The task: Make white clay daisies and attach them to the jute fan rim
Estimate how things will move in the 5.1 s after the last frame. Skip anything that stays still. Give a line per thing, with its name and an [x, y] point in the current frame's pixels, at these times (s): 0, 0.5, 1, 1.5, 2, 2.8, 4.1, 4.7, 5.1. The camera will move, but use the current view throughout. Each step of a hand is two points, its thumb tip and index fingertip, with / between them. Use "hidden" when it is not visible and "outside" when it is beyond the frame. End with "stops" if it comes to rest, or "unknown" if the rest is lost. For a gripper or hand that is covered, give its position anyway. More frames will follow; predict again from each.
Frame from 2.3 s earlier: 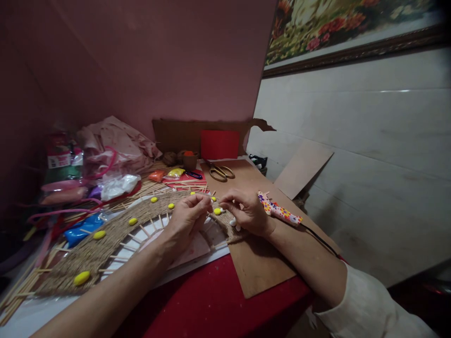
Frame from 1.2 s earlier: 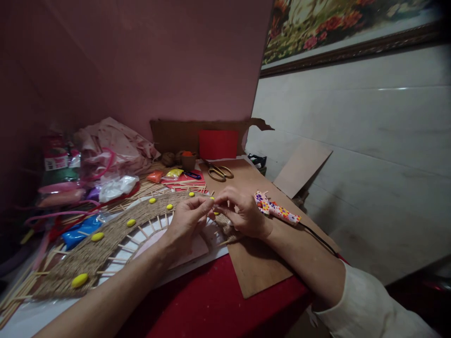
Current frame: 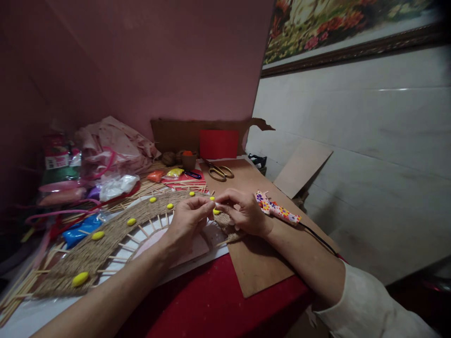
left hand: [219, 202]/[215, 210] [217, 201]/[213, 210] [217, 200]/[212, 208] [206, 190]/[209, 198] [206, 191]/[210, 199] [207, 192]/[212, 200] stops
right hand: [217, 207]/[215, 206] [217, 206]/[215, 204] [219, 206]/[215, 205] [219, 200]/[215, 202] [222, 202]/[217, 206] [220, 204]/[214, 208] [228, 206]/[217, 207] stops

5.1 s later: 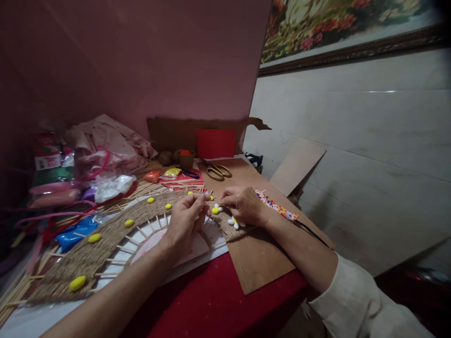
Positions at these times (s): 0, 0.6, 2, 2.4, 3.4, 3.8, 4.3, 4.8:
right hand: [226, 206]/[216, 206] [225, 206]/[217, 207] [227, 203]/[219, 207] [221, 197]/[219, 198] [223, 200]/[207, 191] [225, 201]/[207, 192] [226, 200]/[208, 192] [229, 200]/[215, 191]

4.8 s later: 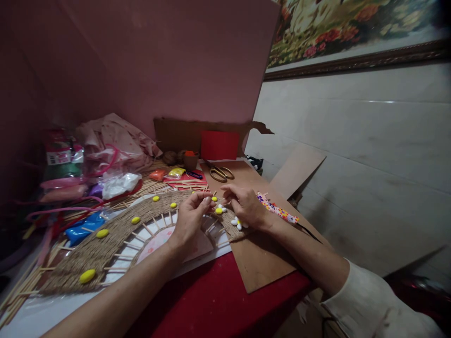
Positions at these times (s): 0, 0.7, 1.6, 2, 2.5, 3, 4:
left hand: [214, 197]/[214, 196] [214, 197]/[213, 196] [215, 197]/[213, 195] [215, 197]/[213, 195] [216, 199]/[214, 193] [222, 203]/[218, 199] [216, 198]/[215, 198]
right hand: [232, 201]/[219, 191] [233, 202]/[221, 192] [232, 203]/[219, 192] [233, 206]/[219, 193] [223, 203]/[220, 198] [221, 209]/[218, 207] [232, 194]/[230, 195]

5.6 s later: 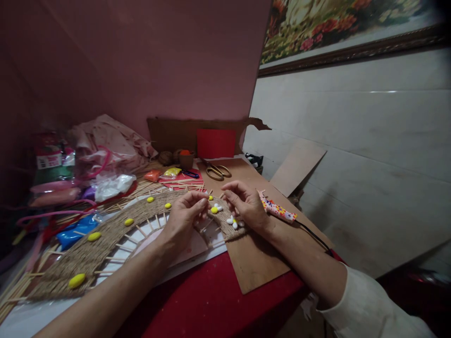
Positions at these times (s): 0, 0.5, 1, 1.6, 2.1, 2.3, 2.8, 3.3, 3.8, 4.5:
white clay petal: hidden [207, 205] [207, 205] [206, 199] [204, 193] [204, 191] [209, 191] [211, 197] [213, 202] hidden
left hand: [212, 198]/[208, 199] [216, 204]/[213, 198] [216, 205]/[212, 200] [214, 199]/[209, 202] [208, 191]/[209, 194] [208, 192]/[207, 187] [211, 191]/[211, 188] [215, 196]/[212, 196] [214, 200]/[213, 198] [211, 203]/[212, 205]

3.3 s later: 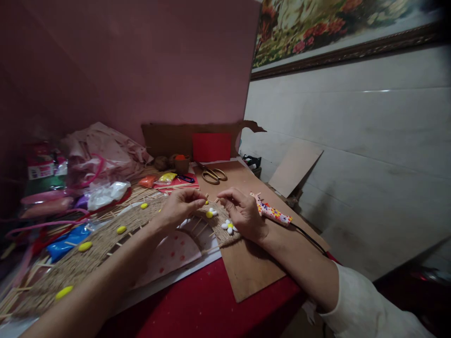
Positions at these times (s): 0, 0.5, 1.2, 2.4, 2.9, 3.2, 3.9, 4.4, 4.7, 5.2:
left hand: [209, 202]/[206, 202] [208, 206]/[207, 203] [206, 208]/[207, 210] [202, 207]/[209, 211] [198, 207]/[207, 214] [196, 207]/[206, 211] [201, 208]/[209, 214] stops
right hand: [222, 199]/[218, 199] [222, 199]/[218, 199] [221, 202]/[217, 202] [220, 202]/[216, 202] [220, 202]/[216, 203] [224, 197]/[221, 198] [229, 192]/[225, 193] [228, 193]/[225, 192] [226, 194]/[224, 192] [223, 196]/[223, 192]

